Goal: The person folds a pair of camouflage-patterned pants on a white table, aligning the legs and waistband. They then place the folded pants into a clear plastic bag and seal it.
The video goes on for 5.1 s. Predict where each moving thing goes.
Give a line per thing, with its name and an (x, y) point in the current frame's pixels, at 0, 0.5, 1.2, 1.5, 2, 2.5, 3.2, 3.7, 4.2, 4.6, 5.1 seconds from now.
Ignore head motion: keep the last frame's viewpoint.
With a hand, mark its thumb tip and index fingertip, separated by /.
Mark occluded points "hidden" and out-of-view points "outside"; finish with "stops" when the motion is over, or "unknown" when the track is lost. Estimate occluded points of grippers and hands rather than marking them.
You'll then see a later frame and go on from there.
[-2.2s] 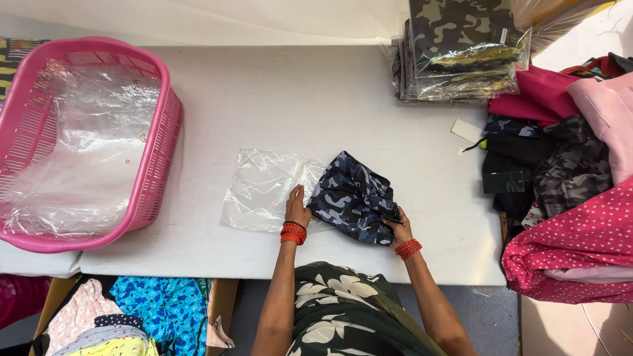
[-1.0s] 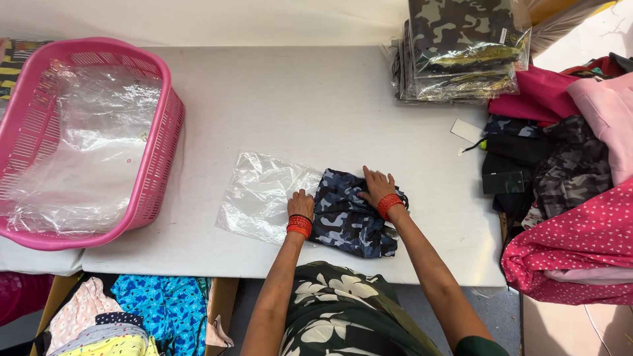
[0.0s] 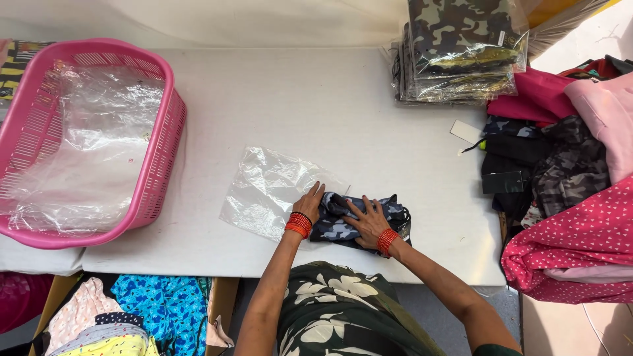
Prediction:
blue camouflage pants: (358, 220) (349, 218) (334, 212) (333, 212) (326, 208) (323, 202) (296, 186) (344, 183) (322, 173) stops
clear plastic bag: (272, 194) (280, 186) (273, 169) (273, 169) (273, 169) (273, 169) (262, 169) (317, 170) (328, 176) stops
left hand: (311, 208)/(323, 183) (321, 209)/(328, 178) (302, 221)/(284, 201) (325, 244)/(323, 251) (334, 230)/(327, 223) (324, 226)/(314, 216) (308, 187)/(308, 178) (353, 197)/(356, 181) (359, 198)/(360, 183) (342, 202)/(356, 180) (350, 216)/(356, 193)
right hand: (360, 238)/(341, 217) (347, 213)/(329, 204) (330, 239)/(333, 190) (343, 208)/(343, 174) (347, 212)/(348, 196) (346, 230)/(326, 215) (327, 213)/(312, 190) (368, 222)/(362, 196) (336, 203)/(337, 179) (338, 203)/(342, 171) (350, 195)/(352, 175)

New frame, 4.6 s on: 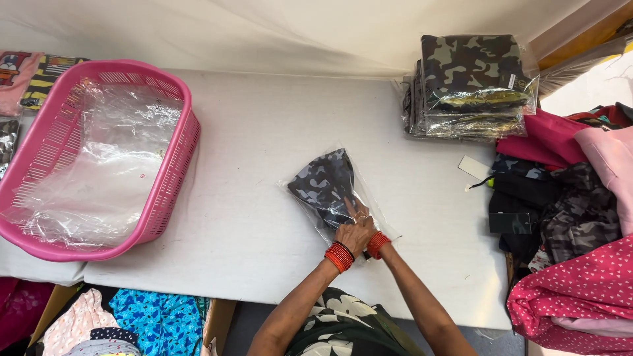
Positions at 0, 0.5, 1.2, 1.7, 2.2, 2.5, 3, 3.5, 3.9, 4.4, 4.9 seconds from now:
blue camouflage pants: (329, 192) (331, 194) (331, 190) (329, 190) (342, 193) (344, 194) (342, 191) (321, 191) (328, 194) stops
clear plastic bag: (334, 198) (335, 197) (334, 196) (334, 197) (346, 201) (348, 202) (343, 200) (332, 195) (337, 197) (335, 198) (331, 197)
left hand: (346, 226)/(361, 205) (353, 240)/(360, 217) (351, 244)/(352, 219) (338, 247)/(352, 224) (344, 266)/(352, 245) (352, 260)/(349, 244) (325, 227)/(324, 227) (372, 196)/(371, 182) (349, 225)/(360, 211) (374, 242)/(369, 239) (373, 247)/(373, 239)
right hand: (342, 227)/(347, 195) (354, 219)/(357, 199) (315, 187)/(316, 169) (324, 199)/(317, 182) (377, 228)/(374, 211) (399, 240)/(402, 227) (385, 231)/(377, 206) (350, 246)/(343, 245) (397, 256)/(383, 253) (400, 265)/(394, 255) (359, 213)/(358, 216)

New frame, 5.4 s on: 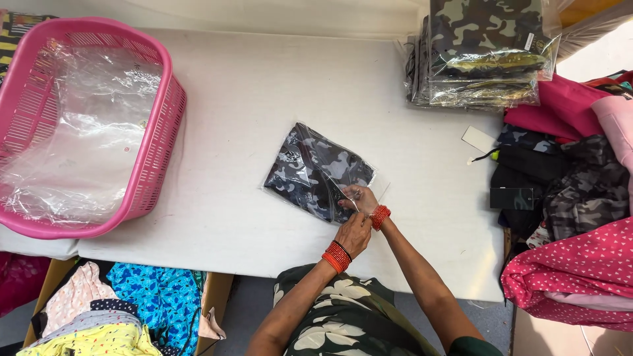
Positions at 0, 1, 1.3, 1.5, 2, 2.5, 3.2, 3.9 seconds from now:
blue camouflage pants: (315, 173) (315, 174) (320, 172) (320, 171) (326, 173) (346, 172) (342, 172) (341, 174)
clear plastic bag: (321, 176) (323, 178) (330, 178) (330, 177) (334, 178) (349, 182) (344, 177) (342, 178)
left hand: (367, 229)/(368, 224) (368, 238)/(372, 228) (344, 222)/(343, 198) (350, 235)/(358, 213) (348, 227)/(346, 225) (321, 224)/(312, 203) (308, 217)/(311, 202) (308, 223)/(306, 203)
right hand: (342, 202)/(341, 190) (335, 213)/(321, 199) (386, 200)/(385, 181) (424, 175)/(434, 164) (390, 164)/(391, 163) (393, 220)/(399, 196) (397, 210)/(393, 203) (382, 226)/(378, 215)

